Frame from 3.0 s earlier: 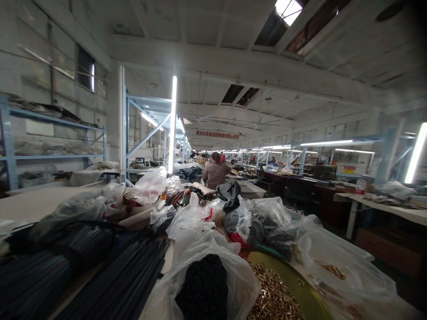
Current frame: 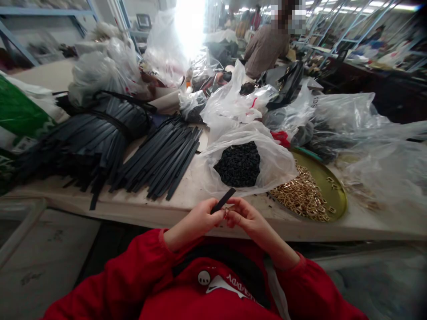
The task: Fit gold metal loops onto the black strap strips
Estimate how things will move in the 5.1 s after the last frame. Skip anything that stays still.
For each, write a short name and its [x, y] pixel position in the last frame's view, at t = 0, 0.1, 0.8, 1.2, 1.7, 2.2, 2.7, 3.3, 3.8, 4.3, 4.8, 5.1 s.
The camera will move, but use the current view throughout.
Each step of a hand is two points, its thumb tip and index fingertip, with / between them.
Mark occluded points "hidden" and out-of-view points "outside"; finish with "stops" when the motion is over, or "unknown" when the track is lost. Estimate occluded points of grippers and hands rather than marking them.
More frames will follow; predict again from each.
black strap strip: [221, 203] [220, 201] [220, 208] [224, 213] [231, 221] [228, 222] [227, 222] [231, 219] [233, 223] [233, 206] [231, 200] [230, 200]
gold metal buckle loop: [227, 212] [227, 210] [225, 215] [228, 223] [233, 226] [236, 221] [237, 217] [227, 221] [226, 225] hidden hidden hidden
left hand: [226, 212]/[227, 214] [224, 211]/[225, 213] [223, 217]/[226, 215] [225, 220]/[232, 221] [229, 226]/[227, 234] [227, 228]/[228, 236] [221, 226]/[220, 236] [229, 224]/[226, 229] [230, 230]/[224, 235] [230, 207]/[232, 211] [228, 201]/[227, 206] [227, 202]/[225, 205]
right hand: [227, 213]/[224, 204] [226, 214]/[225, 204] [223, 220]/[222, 209] [226, 230]/[222, 213] [227, 229]/[223, 214] [227, 235]/[225, 228] [240, 217]/[241, 213] [232, 220]/[229, 223] [230, 227]/[232, 228] [247, 185]/[244, 188] [246, 178]/[244, 179] [246, 175]/[243, 177]

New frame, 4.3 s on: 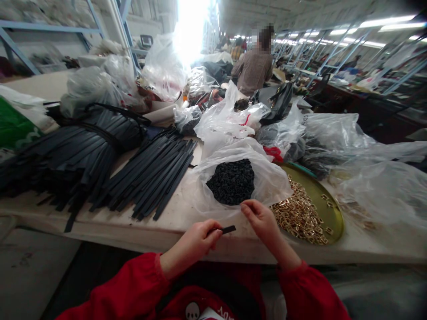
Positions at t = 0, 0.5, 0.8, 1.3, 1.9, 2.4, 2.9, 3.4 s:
black strap strip: [225, 230] [224, 224] [222, 223] [218, 205] [219, 212] [218, 222] [219, 222] [214, 242]
small black keeper loop: hidden hidden hidden [235, 199] [228, 213] [229, 223] [230, 234] [226, 244]
left hand: [222, 232]/[224, 236] [220, 225]/[219, 230] [219, 226]/[217, 230] [217, 205]/[216, 210] [217, 214]/[215, 220] [222, 227]/[222, 227] [218, 229]/[218, 235] [211, 244]/[210, 250]
right hand: [241, 207]/[238, 208] [240, 196]/[238, 196] [240, 193]/[237, 195] [233, 196]/[236, 195] [228, 214]/[229, 210] [225, 227]/[226, 224] [230, 235]/[233, 232] [225, 241]/[226, 243]

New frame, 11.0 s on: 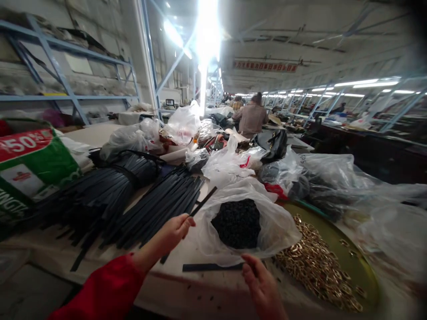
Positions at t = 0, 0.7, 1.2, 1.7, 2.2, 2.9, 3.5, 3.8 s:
black strap strip: [193, 212] [233, 302] [220, 276] [217, 271] [221, 272] [233, 274] [227, 274] [228, 279]
small black keeper loop: hidden hidden hidden hidden [245, 258] [246, 275] [236, 279] [239, 290]
left hand: [193, 222]/[193, 232] [237, 307]/[248, 317] [225, 275]/[230, 270] [221, 272]/[228, 264] [223, 270]/[234, 277] [232, 271]/[232, 284] [230, 283]/[228, 290] [233, 290]/[231, 292]
right hand: [246, 267]/[241, 256] [257, 262]/[240, 261] [256, 229]/[251, 223] [245, 230]/[243, 227] [247, 258]/[250, 257] [248, 271]/[247, 274] [237, 282]/[237, 286] [241, 292]/[239, 296]

